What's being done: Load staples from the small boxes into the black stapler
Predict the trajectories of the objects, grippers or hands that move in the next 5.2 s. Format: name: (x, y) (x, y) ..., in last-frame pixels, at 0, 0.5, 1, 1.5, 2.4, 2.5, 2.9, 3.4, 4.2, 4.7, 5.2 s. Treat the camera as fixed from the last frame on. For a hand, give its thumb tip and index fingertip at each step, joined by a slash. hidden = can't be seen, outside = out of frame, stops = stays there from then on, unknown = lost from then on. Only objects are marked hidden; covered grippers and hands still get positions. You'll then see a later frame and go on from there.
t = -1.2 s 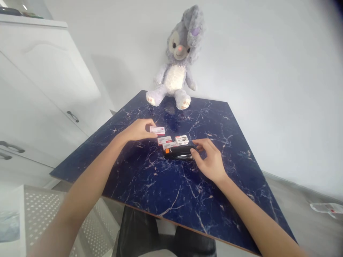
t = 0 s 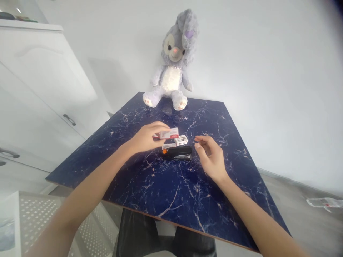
red and white staple box: (169, 133) (183, 148) (176, 141) (177, 147) (176, 140) (176, 139) (180, 141) (184, 144) (154, 149) hidden hidden
left hand: (165, 141)/(172, 133) (175, 147)/(183, 140) (173, 139)/(172, 138) (176, 143)/(175, 142) (168, 137)/(171, 135) (168, 137)/(171, 135) (174, 139)/(176, 135) (177, 144)/(179, 139) (156, 144)/(155, 144) (167, 152)/(167, 150) (166, 159)/(165, 152)
right hand: (196, 145)/(195, 139) (189, 149)/(191, 143) (197, 145)/(193, 143) (189, 152)/(184, 151) (201, 146)/(201, 140) (202, 146)/(202, 140) (196, 144)/(193, 143) (195, 143)/(193, 145) (198, 152)/(194, 148) (195, 152)/(190, 152) (191, 156)/(189, 155)

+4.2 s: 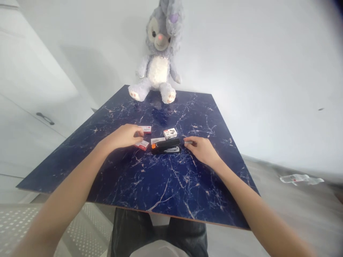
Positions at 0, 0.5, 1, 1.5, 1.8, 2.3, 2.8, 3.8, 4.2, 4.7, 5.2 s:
black stapler with orange tip: (166, 146) (168, 144) (167, 146) (162, 141) (158, 141) (157, 141) (157, 142) (161, 142) (164, 145) stops
red and white staple box: (142, 145) hidden hidden hidden hidden hidden hidden hidden (138, 144) (159, 157) (159, 157)
silver strip of staples: hidden hidden hidden (199, 143) (201, 143) (180, 144) hidden hidden hidden hidden hidden
left hand: (145, 139)/(143, 139) (156, 147)/(156, 144) (155, 154)/(154, 147) (150, 147)/(149, 142) (150, 147)/(148, 142) (149, 146)/(148, 142) (149, 146)/(148, 142) (160, 154)/(162, 146) (136, 151)/(144, 141) (157, 141)/(161, 136) (157, 149)/(154, 146)
right hand: (187, 145)/(183, 141) (184, 145)/(179, 145) (180, 149)/(179, 148) (195, 146)/(191, 146) (194, 144)/(192, 143) (178, 146)/(177, 145) (177, 147)/(176, 146) (172, 153)/(174, 132) (178, 150)/(174, 134) stops

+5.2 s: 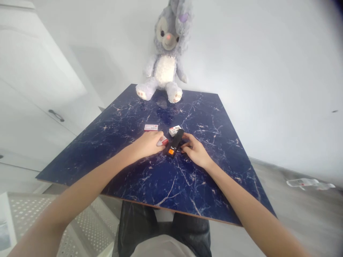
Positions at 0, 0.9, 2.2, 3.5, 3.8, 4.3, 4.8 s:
black stapler with orange tip: (175, 143) (178, 144) (178, 144) (186, 140) (213, 130) (225, 128) (226, 129)
red and white staple box: (151, 128) (155, 136) (168, 146) (178, 142) (206, 130) (219, 130) (218, 130)
red and white staple box: (162, 141) (167, 150) (167, 150) (178, 150) (188, 146) (204, 140) (217, 135)
small white printed box: (175, 131) (175, 131) (171, 133) (178, 131) (205, 122) (217, 122) (213, 122)
left hand: (164, 147)/(161, 144) (154, 144)/(158, 136) (177, 130)/(178, 132) (179, 154)/(180, 133) (208, 142)/(208, 125) (220, 142)/(216, 122) (164, 138)/(165, 134)
right hand: (185, 150)/(181, 135) (186, 150)/(180, 136) (186, 151)/(180, 136) (191, 142)/(187, 134) (218, 128)/(214, 126) (233, 127)/(231, 124) (180, 144)/(178, 138)

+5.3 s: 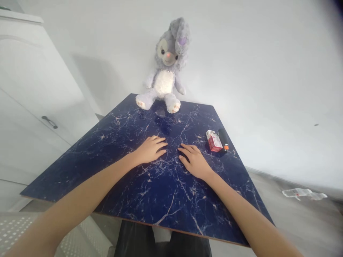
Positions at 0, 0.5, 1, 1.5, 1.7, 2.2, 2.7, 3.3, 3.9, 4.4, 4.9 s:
black stapler with orange tip: (223, 141) (223, 141) (223, 141) (223, 139) (219, 140) (146, 133) (131, 132) (134, 134) stops
red and white staple box: (216, 142) (216, 142) (216, 142) (216, 142) (212, 141) (136, 135) (120, 130) (120, 131) (113, 126) hidden hidden
red and white staple box: (215, 150) (215, 150) (215, 150) (215, 150) (210, 150) (134, 144) hidden hidden (118, 136) stops
red and white staple box: (215, 147) (215, 147) (215, 147) (215, 147) (211, 147) (135, 141) hidden hidden (122, 134) (122, 132) (137, 128)
small white printed box: (211, 134) (211, 134) (211, 134) (211, 134) (208, 133) (140, 127) (128, 124) stops
silver strip of staples: hidden hidden hidden hidden hidden hidden hidden hidden (149, 130) (152, 129) (150, 122)
left hand: (166, 151)/(168, 146) (166, 151)/(168, 145) (166, 151)/(169, 145) (163, 146)/(166, 142) (161, 143)/(163, 139) (132, 125)/(133, 123) (122, 138)/(124, 126) (122, 137)/(126, 131) (112, 129)/(111, 127) (121, 133)/(122, 135) (133, 132)/(138, 123)
right hand: (181, 156)/(177, 150) (181, 156)/(178, 150) (181, 156)/(177, 150) (225, 137)/(223, 139) (218, 138)/(217, 145) (139, 132)/(146, 137) (137, 135)/(136, 126) (146, 133)/(144, 131) (151, 125)/(152, 124) (152, 129)/(153, 128) (151, 121)/(152, 120)

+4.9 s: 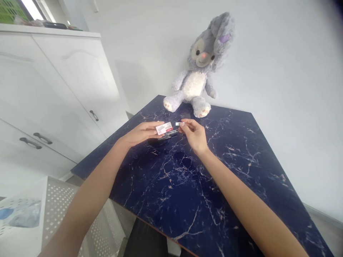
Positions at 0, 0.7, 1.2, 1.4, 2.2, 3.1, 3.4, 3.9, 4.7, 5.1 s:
black stapler with orange tip: (167, 136) (167, 136) (167, 136) (167, 136) (167, 136) (167, 136) (156, 134) (156, 136) (157, 131) (157, 130)
red and white staple box: (164, 128) (168, 131) (171, 130) (170, 129) (172, 128) (142, 128) (133, 130) (133, 132) stops
left hand: (161, 132)/(167, 123) (166, 132)/(170, 125) (167, 133)/(170, 125) (167, 132)/(170, 125) (169, 133)/(172, 124) (142, 128)/(140, 124) (136, 130)/(130, 128) (151, 145)/(154, 132) (169, 134)/(169, 128) (192, 161)/(193, 157)
right hand: (181, 123)/(181, 121) (178, 125)/(178, 126) (179, 127)/(180, 125) (180, 126)/(181, 123) (182, 124)/(180, 122) (176, 137)/(179, 128) (172, 137)/(175, 127) (173, 138)/(177, 126) (187, 147)/(188, 135) (196, 160)/(191, 157)

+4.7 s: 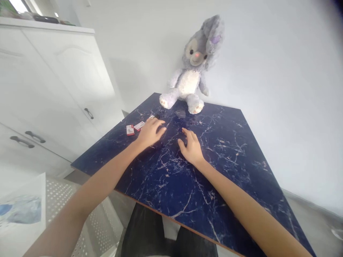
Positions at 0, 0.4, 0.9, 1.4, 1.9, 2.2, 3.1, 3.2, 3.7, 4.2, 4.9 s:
black stapler with orange tip: (155, 127) (154, 125) (154, 125) (154, 125) (154, 125) (171, 128) (189, 166) (187, 166) (195, 154) (194, 151) (195, 151)
red and white staple box: (139, 126) (139, 126) (139, 126) (139, 126) (150, 124) (157, 126) (177, 154) (179, 158) stops
red and white staple box: (146, 128) (146, 128) (146, 128) (146, 128) (153, 125) (162, 127) (180, 157) (179, 156) hidden hidden hidden
red and white staple box: (130, 130) (130, 130) (130, 130) (130, 130) (130, 130) (150, 132) (160, 159) stops
small white printed box: (151, 118) (151, 118) (151, 118) (151, 118) (151, 118) (166, 115) (202, 153) (205, 155) (212, 155) (213, 157) (218, 148)
left hand: (166, 129)/(166, 124) (187, 153)/(188, 149) (185, 153)/(189, 149) (169, 128)/(172, 132) (154, 113)/(158, 118) (162, 113)/(163, 114) (181, 147)/(186, 144) (180, 148)/(183, 144) (189, 165)/(198, 142) (183, 152)/(187, 146) (180, 146)/(183, 145)
right hand: (182, 140)/(183, 129) (191, 152)/(186, 150) (192, 152)/(185, 146) (190, 155)/(185, 147) (190, 153)/(186, 149) (192, 151)/(187, 147) (196, 166)/(194, 155) (198, 165)/(196, 154) (205, 159)/(204, 147) (205, 160)/(204, 154) (202, 158)/(202, 145)

